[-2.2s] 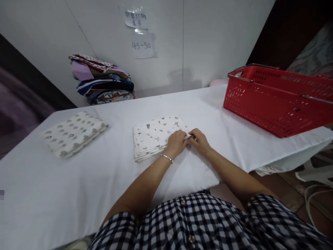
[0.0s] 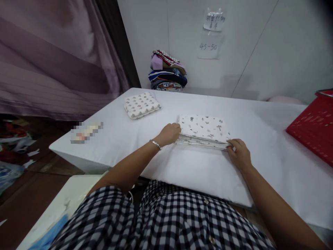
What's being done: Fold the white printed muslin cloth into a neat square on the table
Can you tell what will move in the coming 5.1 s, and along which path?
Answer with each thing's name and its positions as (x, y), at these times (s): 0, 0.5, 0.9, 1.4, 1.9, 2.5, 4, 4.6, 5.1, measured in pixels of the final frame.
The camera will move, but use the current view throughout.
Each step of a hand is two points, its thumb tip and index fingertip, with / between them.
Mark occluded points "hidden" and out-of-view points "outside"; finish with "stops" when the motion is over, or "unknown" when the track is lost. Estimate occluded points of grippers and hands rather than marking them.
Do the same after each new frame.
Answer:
left hand: (177, 135)/(178, 136) (177, 140)/(180, 139) (178, 141)/(179, 141) (176, 140)/(177, 142) (176, 141)/(180, 139) (178, 142)/(180, 139) (199, 142)/(201, 142) (204, 143)/(202, 142) (203, 142)/(202, 141)
right hand: (229, 146)/(227, 141) (229, 146)/(226, 141) (230, 146)/(226, 141) (229, 146)/(226, 141) (230, 145)/(226, 140) (229, 145)/(225, 141) (227, 145)/(222, 142) (223, 149)/(220, 144) (227, 144)/(223, 141)

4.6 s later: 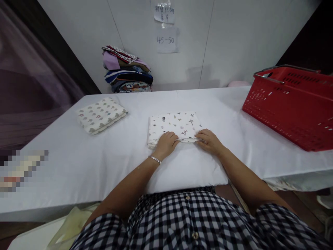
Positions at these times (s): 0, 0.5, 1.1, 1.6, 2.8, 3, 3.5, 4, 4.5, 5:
left hand: (179, 141)/(178, 140) (179, 140)/(177, 139) (171, 143)/(170, 141) (173, 142)/(172, 140) (177, 140)/(178, 138) (176, 141)/(177, 138) (159, 145)/(160, 142) (154, 145)/(156, 142) stops
right hand: (197, 142)/(194, 137) (200, 136)/(196, 133) (201, 137)/(198, 134) (198, 138)/(196, 133) (189, 139)/(186, 134) (187, 139)/(183, 134) (189, 139)/(184, 137) stops

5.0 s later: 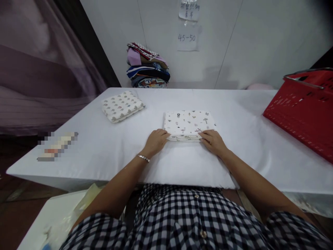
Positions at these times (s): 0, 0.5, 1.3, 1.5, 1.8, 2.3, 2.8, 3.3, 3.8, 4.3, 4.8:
left hand: (167, 138)/(171, 135) (165, 139)/(170, 136) (166, 142)/(174, 138) (166, 142)/(172, 139) (170, 138)/(170, 141) (168, 122)/(166, 123) (167, 120)/(165, 122) (165, 121)/(164, 124) (165, 130)/(162, 134) (169, 128)/(168, 124) (168, 131)/(170, 126)
right hand: (202, 139)/(198, 135) (201, 140)/(198, 135) (213, 142)/(207, 137) (211, 138)/(207, 136) (200, 142)/(197, 133) (180, 134)/(178, 125) (171, 145)/(168, 133) (171, 145)/(168, 133) (170, 145)/(167, 134) (170, 145)/(167, 133) (198, 129)/(198, 122)

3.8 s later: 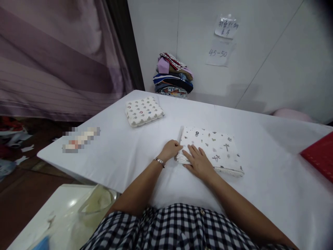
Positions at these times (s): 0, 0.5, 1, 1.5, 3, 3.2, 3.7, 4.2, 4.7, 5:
white printed muslin cloth: (209, 149) (209, 147) (205, 146) (208, 148) (219, 143) stops
left hand: (182, 146)/(178, 150) (187, 146)/(186, 141) (185, 148)/(187, 143) (180, 148)/(180, 141) (186, 138)/(190, 137) (184, 142)/(187, 141) (189, 147)/(197, 145) (191, 145)/(196, 145) stops
right hand: (185, 165)/(183, 151) (184, 165)/(183, 150) (219, 154)/(219, 146) (232, 159)/(235, 152) (214, 172)/(206, 163) (214, 176)/(209, 166) (207, 162)/(206, 162) stops

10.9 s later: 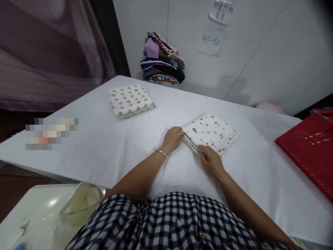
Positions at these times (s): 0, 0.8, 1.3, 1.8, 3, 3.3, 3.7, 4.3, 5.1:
left hand: (182, 136)/(185, 135) (179, 134)/(181, 136) (179, 135)/(181, 135) (183, 141)/(189, 137) (184, 139)/(187, 137) (182, 137)/(184, 135) (181, 137)/(181, 136) (190, 148)/(192, 147) (183, 139)/(183, 139)
right hand: (203, 153)/(198, 146) (203, 153)/(198, 146) (202, 153)/(198, 147) (200, 155)/(196, 148) (201, 155)/(196, 150) (202, 156)/(197, 149) (204, 154)/(201, 147) (204, 154)/(202, 148) (201, 159)/(197, 153)

